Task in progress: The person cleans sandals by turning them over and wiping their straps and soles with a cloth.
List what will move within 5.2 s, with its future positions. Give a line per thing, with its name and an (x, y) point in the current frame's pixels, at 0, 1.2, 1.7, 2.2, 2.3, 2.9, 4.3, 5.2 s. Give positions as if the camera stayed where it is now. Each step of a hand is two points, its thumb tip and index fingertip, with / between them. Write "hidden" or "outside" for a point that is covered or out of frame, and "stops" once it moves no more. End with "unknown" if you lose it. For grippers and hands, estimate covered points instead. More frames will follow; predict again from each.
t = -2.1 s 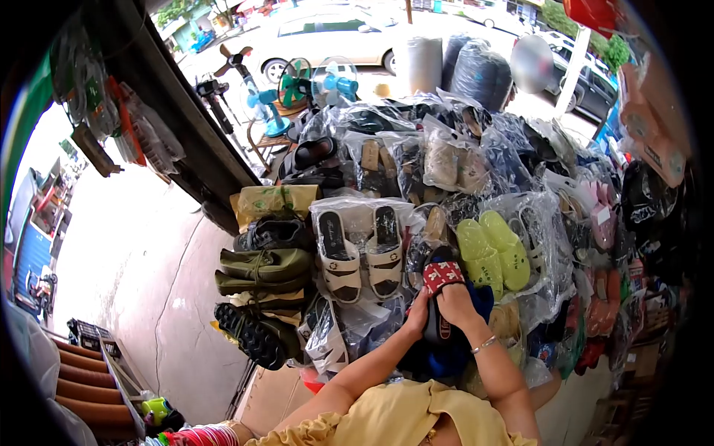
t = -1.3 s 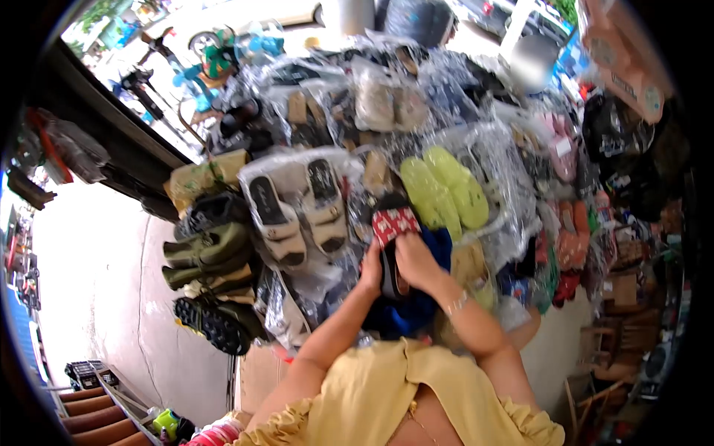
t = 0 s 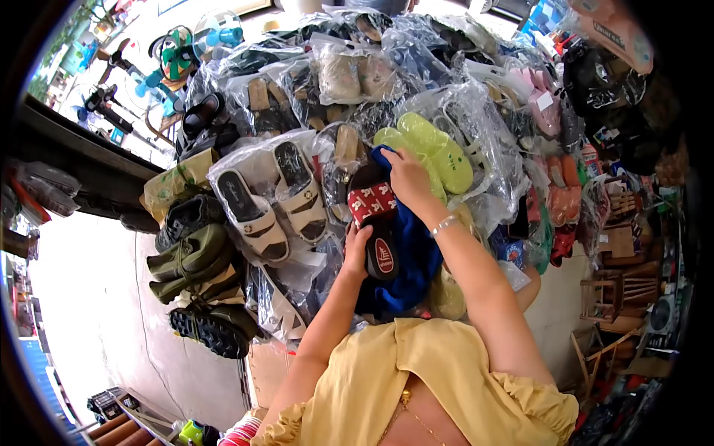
black slide sandal with red patterned strap: (376, 220) (288, 188) stops
blue cloth: (409, 251) (401, 258) (401, 259) (401, 259) (401, 259) (406, 258) (405, 267) (399, 264)
right hand: (393, 167)/(382, 151) (419, 207)/(413, 193) unknown

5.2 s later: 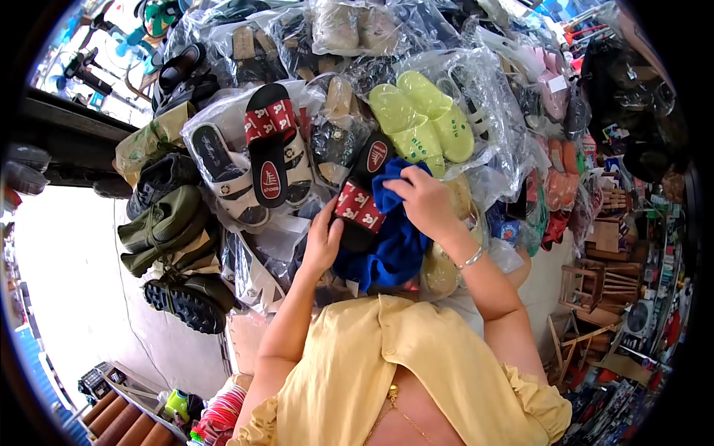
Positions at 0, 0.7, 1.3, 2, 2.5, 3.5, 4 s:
blue cloth: (393, 236) (399, 222) (388, 237) (389, 238) stops
right hand: (393, 200)/(386, 194) (365, 251)/(360, 242) (387, 229)/(377, 214) (373, 192)/(368, 169) (376, 189)/(368, 172) (378, 169)/(376, 154) (372, 197)/(363, 178)

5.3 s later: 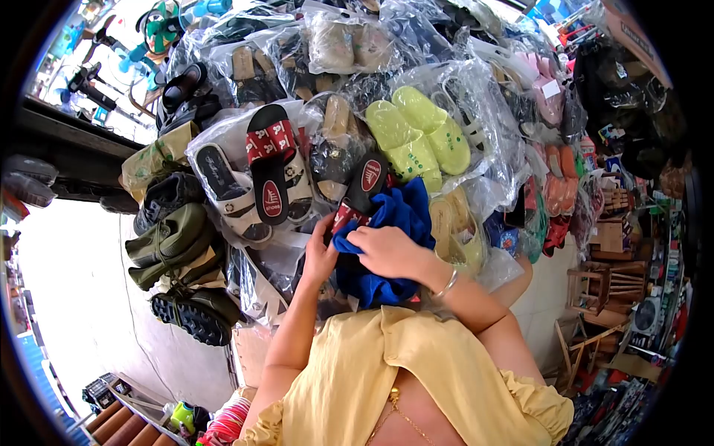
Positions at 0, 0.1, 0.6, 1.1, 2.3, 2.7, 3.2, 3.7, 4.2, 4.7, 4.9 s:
black slide sandal with red patterned strap: (357, 207) (356, 220) (348, 222) (357, 204) (356, 204) (356, 201) (358, 209) (360, 217) (360, 220) (360, 216) (360, 214)
blue cloth: (393, 226) (387, 258) (395, 249) (397, 231) (397, 229) (401, 231) (392, 246) stops
right hand: (360, 247)/(356, 234) (362, 232)/(360, 217) (359, 229)/(358, 218) (358, 250)/(354, 240) (352, 259)/(349, 252) (351, 251)/(348, 239) (375, 185)/(374, 174) (367, 193)/(364, 181) (365, 199)/(359, 189) (374, 175)/(369, 164) (370, 181)/(367, 170)

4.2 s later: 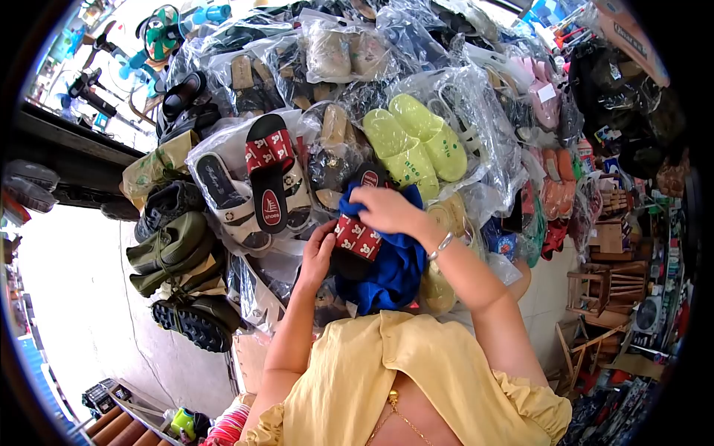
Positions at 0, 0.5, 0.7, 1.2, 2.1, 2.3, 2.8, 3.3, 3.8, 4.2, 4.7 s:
blue cloth: (393, 253) (394, 247) (393, 250) (391, 253) (391, 255) (397, 246) (393, 250) (393, 251) (428, 201) (403, 217) (406, 225)
right hand: (363, 207)/(356, 198) (371, 183)/(366, 173) (368, 189)/(364, 179) (365, 203)/(355, 194) (361, 209)/(349, 199) (374, 177)/(364, 166) (377, 180)/(368, 167) (370, 200)/(359, 183) (474, 111)/(458, 97) (360, 210)/(357, 196) (366, 198)/(359, 187)

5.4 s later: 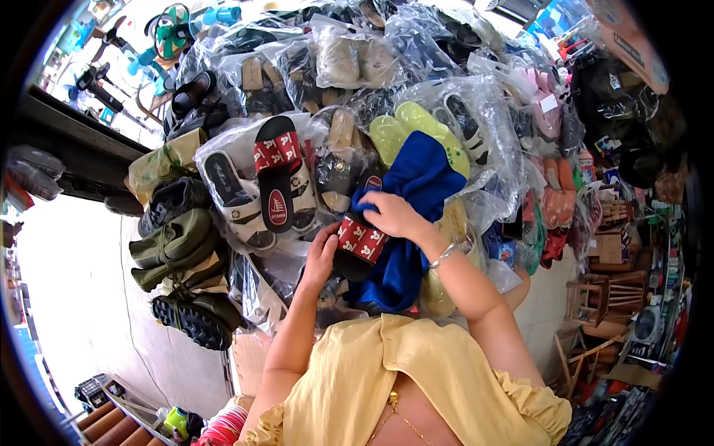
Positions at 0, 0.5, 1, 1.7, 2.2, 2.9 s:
black slide sandal with red patterned strap: (363, 226) (362, 227) (363, 232) (355, 236) (360, 222) (354, 197)
blue cloth: (409, 212) (408, 212) (409, 210) (400, 220) (409, 233) (414, 229)
left hand: (334, 234)/(338, 224) (333, 234)/(338, 224) (334, 235)/(338, 225) (338, 238)/(339, 226) (344, 227)/(326, 198) (327, 211)/(324, 167)
right hand: (367, 208)/(364, 201) (368, 211)/(363, 201) (371, 222)/(365, 208) (367, 271)/(362, 265) (430, 210)/(426, 192) (476, 184)/(474, 172)

